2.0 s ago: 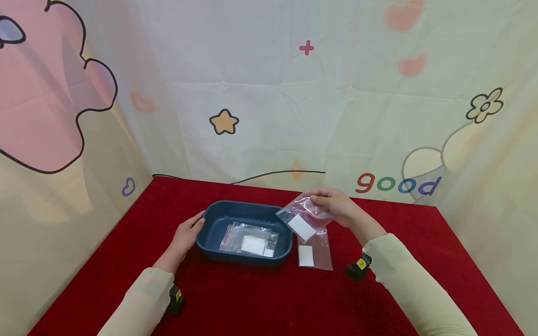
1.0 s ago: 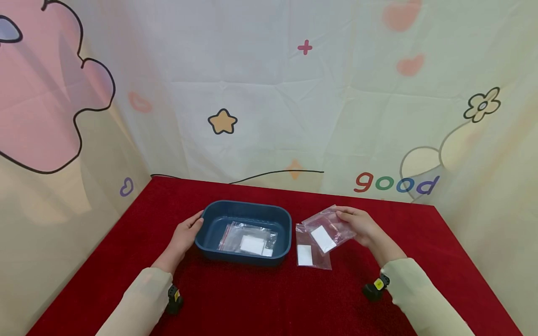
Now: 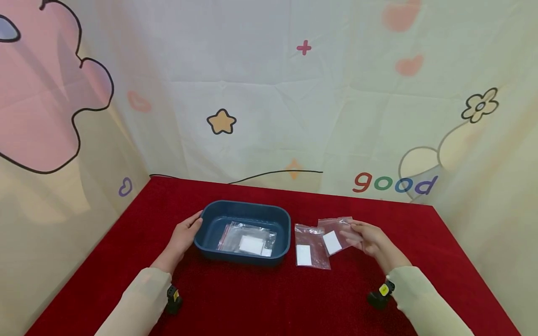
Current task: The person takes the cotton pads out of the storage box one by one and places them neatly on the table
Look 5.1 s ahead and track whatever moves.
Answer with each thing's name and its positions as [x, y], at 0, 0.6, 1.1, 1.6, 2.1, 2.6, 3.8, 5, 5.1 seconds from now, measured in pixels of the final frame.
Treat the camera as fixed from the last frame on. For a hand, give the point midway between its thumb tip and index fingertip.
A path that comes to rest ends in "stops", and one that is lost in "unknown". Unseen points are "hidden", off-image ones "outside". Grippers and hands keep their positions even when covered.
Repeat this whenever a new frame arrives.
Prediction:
clear zip bag with white cotton pad: [340, 235] [344, 243] [349, 245] [347, 248] [345, 249] [346, 248] [348, 241] stops
right hand: [346, 218] [352, 229] [356, 235] [356, 242] [356, 242] [357, 242] [339, 214] [292, 202] [288, 202]

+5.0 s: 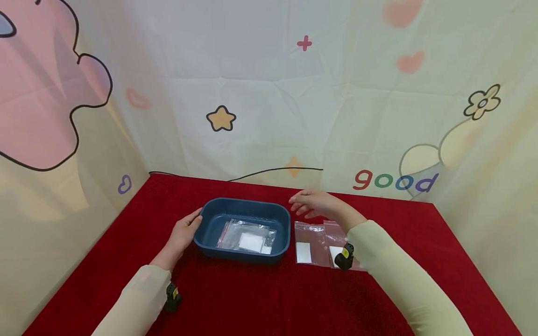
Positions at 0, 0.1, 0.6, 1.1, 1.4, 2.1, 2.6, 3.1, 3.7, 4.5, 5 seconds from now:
clear zip bag with white cotton pad: [248, 237] [248, 237] [248, 237] [248, 237] [248, 237] [248, 237] [245, 237] [245, 236] [243, 233] [240, 227] [239, 219]
right hand: [292, 200] [288, 200] [273, 202] [261, 205] [258, 208] [252, 217] [252, 225] [252, 225] [252, 221] [248, 214] [248, 207]

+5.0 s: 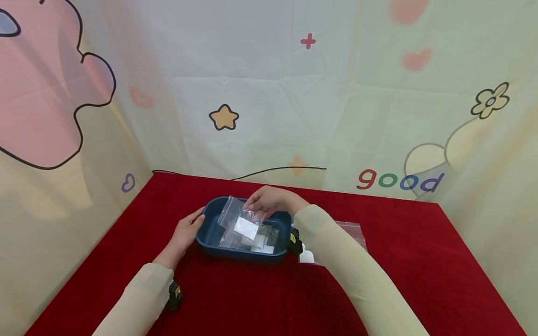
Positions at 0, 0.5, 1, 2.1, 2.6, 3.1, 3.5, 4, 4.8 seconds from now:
clear zip bag with white cotton pad: [241, 218] [247, 214] [256, 216] [295, 223] [318, 224] [340, 228] [352, 231] [364, 237] [378, 244]
right hand: [250, 207] [258, 204] [267, 208] [304, 216] [324, 217] [344, 221] [355, 225] [365, 230] [379, 236]

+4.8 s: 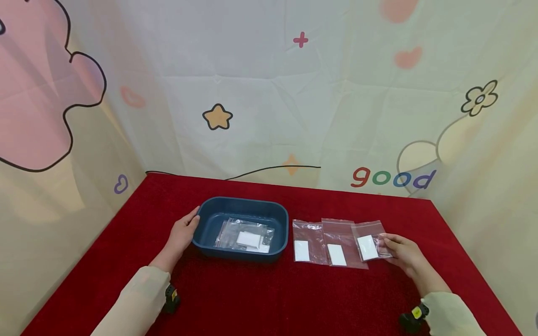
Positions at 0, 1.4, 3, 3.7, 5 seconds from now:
right hand: [374, 233] [383, 240] [387, 236] [374, 203] [299, 183]

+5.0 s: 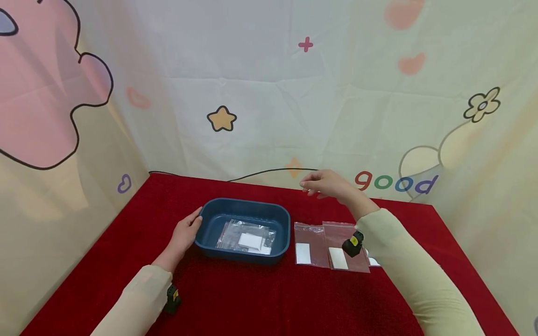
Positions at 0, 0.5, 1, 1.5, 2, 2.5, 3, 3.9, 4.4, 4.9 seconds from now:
clear zip bag with white cotton pad: [247, 237] [247, 237] [247, 237] [247, 237] [247, 237] [247, 237] [246, 240] [241, 236] [241, 229] [244, 221]
right hand: [301, 186] [277, 191] [260, 197] [252, 207] [250, 213] [250, 218] [250, 223] [249, 223] [250, 216] [251, 208]

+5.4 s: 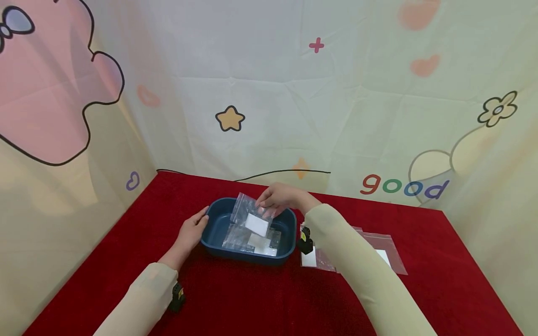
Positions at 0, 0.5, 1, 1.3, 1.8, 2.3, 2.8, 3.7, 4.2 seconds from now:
clear zip bag with white cotton pad: [253, 215] [258, 214] [264, 217] [272, 221] [283, 232] [300, 244] [311, 255] [318, 280] [317, 288]
right hand: [261, 203] [267, 205] [275, 210] [283, 215] [294, 227] [309, 241] [320, 250] [323, 272] [323, 279]

